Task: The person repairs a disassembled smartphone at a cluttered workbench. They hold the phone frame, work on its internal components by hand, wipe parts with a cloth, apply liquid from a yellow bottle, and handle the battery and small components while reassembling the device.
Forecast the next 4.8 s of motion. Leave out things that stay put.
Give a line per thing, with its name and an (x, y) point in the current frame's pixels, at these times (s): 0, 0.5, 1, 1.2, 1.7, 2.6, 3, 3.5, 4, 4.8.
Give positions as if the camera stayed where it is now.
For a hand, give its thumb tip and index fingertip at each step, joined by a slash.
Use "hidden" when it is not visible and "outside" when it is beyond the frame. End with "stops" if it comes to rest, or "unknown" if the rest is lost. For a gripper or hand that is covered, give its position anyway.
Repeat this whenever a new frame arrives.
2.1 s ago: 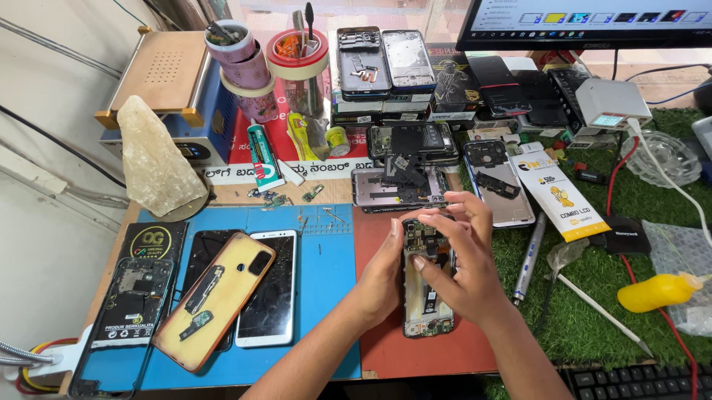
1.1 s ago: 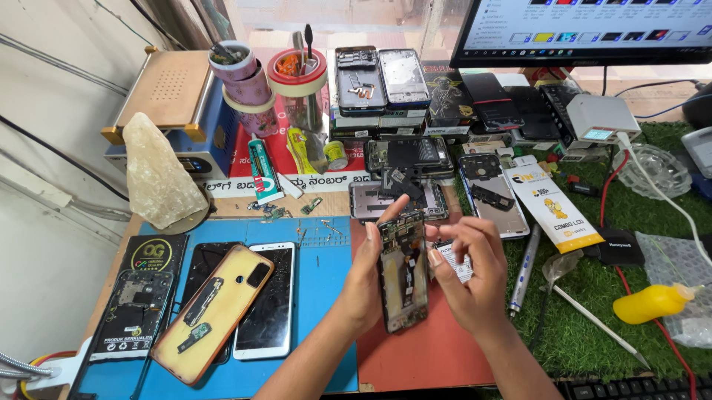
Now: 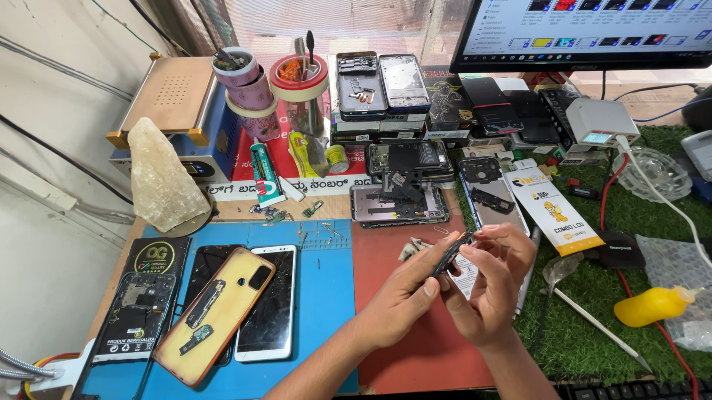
opened smartphone frame: (443, 267) (449, 279) (445, 275) (434, 271) (423, 280) (416, 275) (415, 274) (413, 273) stops
phone motherboard: (454, 249) (463, 264) (458, 259) (447, 249) (434, 240) (427, 233) (425, 234) (430, 240) (424, 260) (419, 259)
left hand: (439, 283)/(454, 234) (449, 301)/(467, 247) (445, 294)/(460, 243) (424, 274)/(445, 233) (403, 248)/(444, 242) (402, 244)/(435, 229) (397, 241)/(437, 244) (390, 236)/(431, 237) (384, 232)/(414, 224) (375, 234)/(416, 227)
right hand: (442, 279)/(464, 249) (455, 299)/(481, 265) (451, 290)/(484, 263) (448, 274)/(458, 262) (447, 263)/(454, 258) (433, 263)/(452, 215) (440, 259)/(446, 225) (445, 255)/(452, 236) (438, 264)/(443, 265) (435, 265)/(443, 266)

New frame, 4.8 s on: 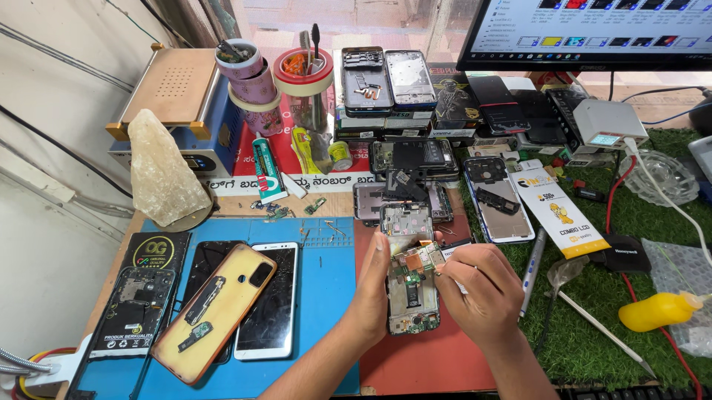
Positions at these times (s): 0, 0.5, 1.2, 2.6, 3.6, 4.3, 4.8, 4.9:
opened smartphone frame: (411, 270) (415, 275) (414, 279) (411, 307) stops
phone motherboard: (422, 259) (431, 247) (420, 244) (389, 251) (391, 257) (397, 267) stops
left hand: (378, 233)/(419, 226) (408, 239)/(387, 202) (404, 255)/(391, 209) (365, 253)/(354, 252) (376, 274)/(388, 245) (374, 281)/(384, 259) (384, 283)/(389, 264) (385, 284)/(391, 266)
right hand: (438, 265)/(446, 267) (447, 261)/(462, 253) (435, 255)/(447, 246) (413, 262)/(420, 252) (409, 266)/(415, 258) (421, 264)/(424, 260) stops

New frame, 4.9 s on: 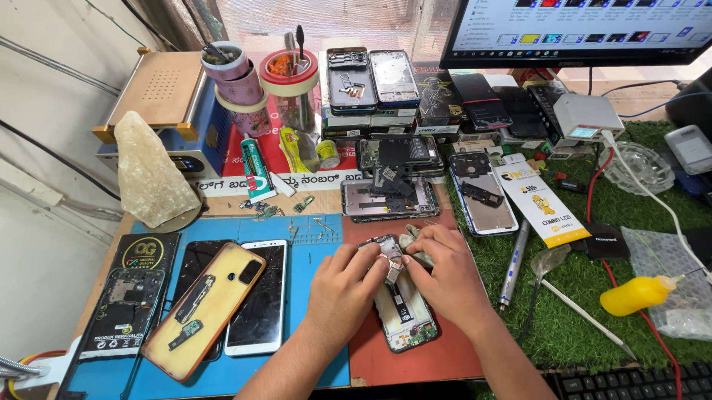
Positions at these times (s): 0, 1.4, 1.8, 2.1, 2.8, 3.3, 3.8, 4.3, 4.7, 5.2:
right hand: (409, 260)/(412, 253) (405, 262)/(405, 254) (408, 258)/(409, 255) (412, 261)/(398, 251) (417, 258)/(410, 255) (409, 264)/(413, 260) (411, 265)/(406, 263) (415, 269)/(405, 263) (410, 266)/(409, 253) (407, 267)/(408, 259)

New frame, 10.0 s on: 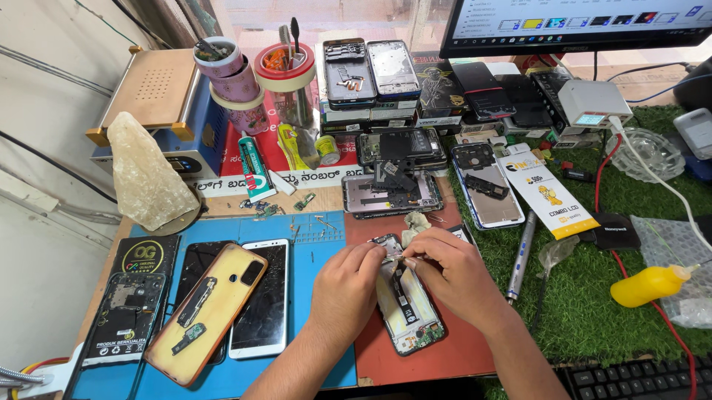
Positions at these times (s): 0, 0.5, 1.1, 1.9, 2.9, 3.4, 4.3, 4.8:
left hand: (370, 274)/(380, 252) (370, 275)/(380, 251) (371, 277)/(380, 251) (370, 277)/(380, 251) (371, 277)/(380, 251) (372, 274)/(380, 251) (373, 272)/(381, 248) (386, 270)/(384, 241)

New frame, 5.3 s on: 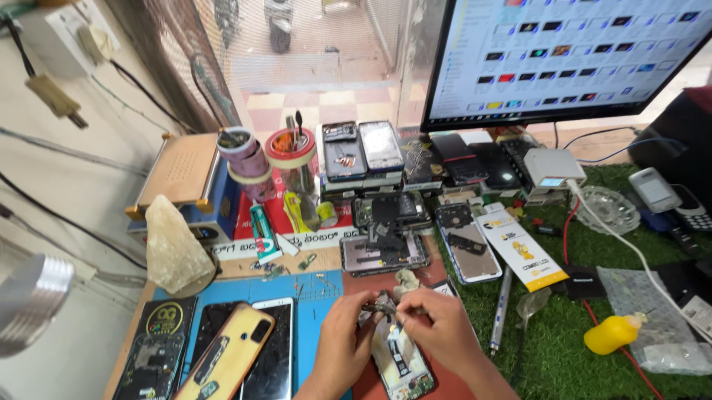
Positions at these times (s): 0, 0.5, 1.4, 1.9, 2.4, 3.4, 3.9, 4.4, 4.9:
phone motherboard: (382, 309) (387, 322) (388, 332) (392, 338) (396, 340) (394, 341) (395, 342) (393, 345) (395, 349)
left hand: (381, 318)/(374, 294) (379, 329)/(393, 309) (378, 341)/(372, 316) (384, 346)/(383, 325) (398, 354)/(390, 334) (406, 357)/(399, 346) (409, 358)/(399, 345) (405, 365)/(394, 339) (379, 370)/(386, 339)
right hand: (404, 317)/(406, 311) (397, 345)/(402, 333) (415, 345)/(412, 334) (416, 352)/(403, 345) (424, 354)/(418, 344) (423, 352)/(423, 342) (422, 352)/(421, 341) (422, 352)/(416, 341) (411, 355)/(415, 342)

